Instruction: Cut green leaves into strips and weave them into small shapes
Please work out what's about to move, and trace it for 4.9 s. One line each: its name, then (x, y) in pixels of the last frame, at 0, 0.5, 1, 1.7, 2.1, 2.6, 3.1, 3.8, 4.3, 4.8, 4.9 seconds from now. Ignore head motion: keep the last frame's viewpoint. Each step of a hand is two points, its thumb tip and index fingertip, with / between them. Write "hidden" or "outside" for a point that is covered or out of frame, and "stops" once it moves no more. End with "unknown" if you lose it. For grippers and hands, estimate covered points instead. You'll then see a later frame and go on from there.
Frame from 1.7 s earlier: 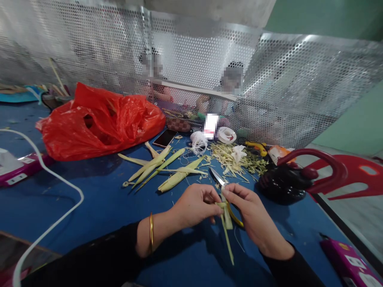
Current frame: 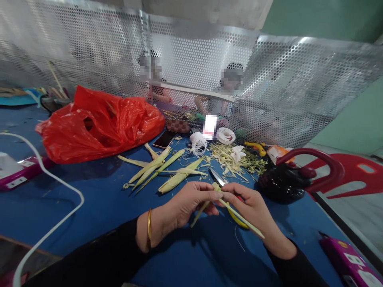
pale green woven leaf strips: (217, 192) (216, 192) (208, 183) (213, 185) (213, 185) (212, 184) (211, 187) (210, 184) (216, 185) stops
left hand: (226, 198)/(218, 199) (225, 198)/(213, 199) (217, 184)/(211, 188) (221, 190)/(220, 190) (221, 190)/(219, 190) (221, 190)/(217, 187) (220, 189)/(213, 192) (216, 183)/(209, 186) (224, 189)/(221, 192) (223, 192)/(220, 195) (223, 192)/(221, 195)
right hand: (222, 193)/(221, 196) (226, 191)/(226, 199) (220, 208)/(215, 207) (209, 207)/(216, 222) (205, 214)/(212, 229) (226, 185)/(224, 189) (225, 189)/(226, 195) (231, 184)/(232, 192) (209, 199)/(208, 206) (209, 202)/(215, 216) (209, 203)/(214, 216)

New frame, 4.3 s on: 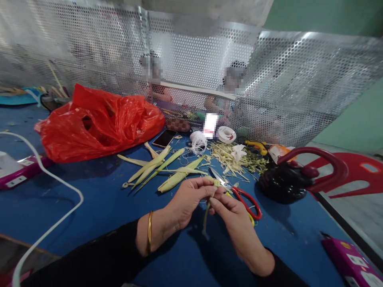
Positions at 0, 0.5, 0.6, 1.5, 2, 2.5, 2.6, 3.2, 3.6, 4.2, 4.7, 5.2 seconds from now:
pale green woven leaf strips: (216, 184) (215, 186) (216, 186) (213, 188) (214, 189) (219, 197) (218, 198) (219, 202) (218, 203) (220, 207) (221, 203) (221, 207)
left hand: (224, 189)/(221, 191) (223, 192)/(220, 195) (223, 192)/(221, 195) (221, 190)/(214, 190) (218, 187)/(213, 187) (224, 192)/(219, 204) (226, 199)/(218, 205) (226, 205)/(219, 211) (227, 213)/(222, 220) (233, 223)/(222, 228) (231, 215)/(228, 219) (231, 222)/(226, 228)
right hand: (209, 198)/(208, 206) (209, 202)/(215, 216) (209, 203)/(214, 216) (215, 195)/(213, 201) (222, 198)/(224, 210) (223, 189)/(223, 193) (224, 189)/(227, 198) (230, 184)/(232, 181) (215, 197)/(218, 202) (215, 195)/(218, 202) (218, 195)/(219, 201) (216, 198)/(221, 207)

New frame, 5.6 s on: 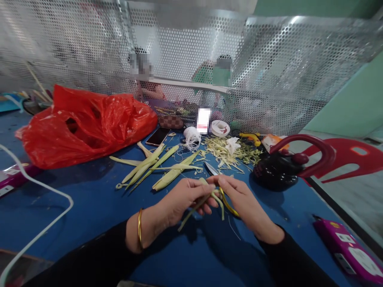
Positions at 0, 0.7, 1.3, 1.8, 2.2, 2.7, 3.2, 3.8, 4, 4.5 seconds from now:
pale green woven leaf strips: (209, 191) (206, 190) (207, 179) (207, 181) (206, 180) (205, 180) (205, 181) (208, 184) (209, 187) (207, 179)
left hand: (218, 187)/(217, 200) (216, 191)/(211, 199) (212, 179)/(213, 182) (217, 185)/(211, 183) (212, 181)/(210, 180) (208, 179)/(206, 183) (209, 181)/(206, 184) (211, 182)/(211, 186) (213, 188)/(212, 189) (210, 180)/(207, 180)
right hand: (215, 180)/(208, 184) (218, 185)/(221, 194) (215, 191)/(214, 194) (206, 196)/(211, 209) (214, 191)/(213, 199) (210, 189)/(212, 199) (206, 195)/(212, 208) (214, 185)/(210, 187) (219, 184)/(217, 191) (223, 183)/(218, 180)

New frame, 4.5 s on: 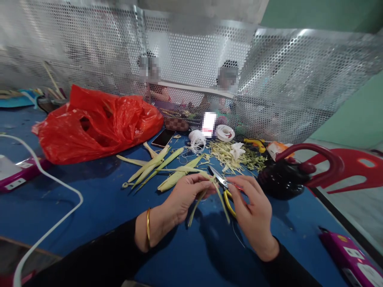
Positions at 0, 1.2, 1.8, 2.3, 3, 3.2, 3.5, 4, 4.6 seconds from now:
pale green woven leaf strips: (213, 183) (210, 181) (214, 186) (214, 188) (211, 181) (219, 190) (220, 202) (210, 190) (206, 187)
left hand: (217, 184)/(214, 184) (215, 182)/(212, 180) (216, 180)/(218, 188) (221, 190)/(217, 191) (217, 183)/(214, 183) (221, 194)/(221, 193) (225, 211)/(226, 218) (215, 192)/(218, 191) (214, 186)/(214, 185)
right hand: (230, 187)/(224, 184) (220, 198)/(215, 203) (219, 191)/(216, 194) (223, 189)/(219, 195) (214, 198)/(218, 210) (229, 187)/(228, 188) (214, 193)/(212, 200) (215, 207)/(208, 208) (208, 210)/(198, 205)

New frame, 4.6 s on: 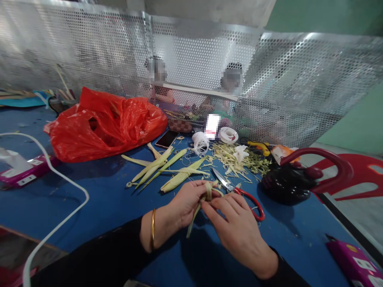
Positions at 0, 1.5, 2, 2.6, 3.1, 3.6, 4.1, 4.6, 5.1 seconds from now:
pale green woven leaf strips: (209, 189) (213, 183) (216, 188) (219, 195) (220, 192) (218, 190) (214, 186) (217, 189) (219, 191)
left hand: (216, 188)/(217, 187) (217, 187)/(218, 188) (218, 189)/(220, 186) (224, 202)/(224, 204) (223, 196)/(222, 195) (223, 194)/(217, 192) (218, 188)/(213, 186) (220, 193)/(216, 191) (222, 196)/(217, 193)
right hand: (211, 212)/(201, 206) (219, 193)/(218, 198) (222, 198)/(215, 194) (223, 191)/(225, 197) (223, 190)/(226, 199) (221, 190)/(222, 198) (229, 191)/(224, 190) (238, 184)/(237, 186) (241, 181)/(236, 181)

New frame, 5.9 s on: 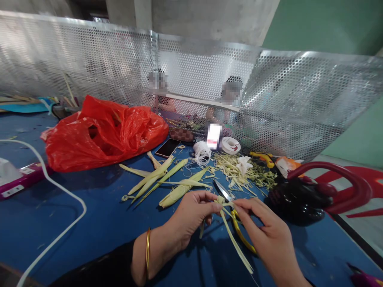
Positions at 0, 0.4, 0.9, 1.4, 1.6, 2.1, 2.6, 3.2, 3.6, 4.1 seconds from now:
pale green woven leaf strips: (221, 202) (221, 202) (222, 203) (222, 204) (224, 205) (225, 209) stops
left hand: (223, 207)/(219, 203) (223, 206)/(220, 203) (224, 207)/(220, 203) (225, 208)/(222, 206) (227, 211)/(223, 207) (231, 216)/(226, 213) (230, 216)/(224, 210) (222, 218)/(221, 214) (223, 216)/(220, 211) (222, 216)/(222, 208)
right hand: (235, 209)/(232, 210) (236, 207)/(234, 212) (236, 207)/(234, 214) (234, 208)/(233, 216) (233, 209)/(231, 217) (230, 209)/(230, 215) (232, 210)/(234, 220) (231, 214)/(234, 225) (231, 211)/(233, 222) (228, 210)/(228, 213)

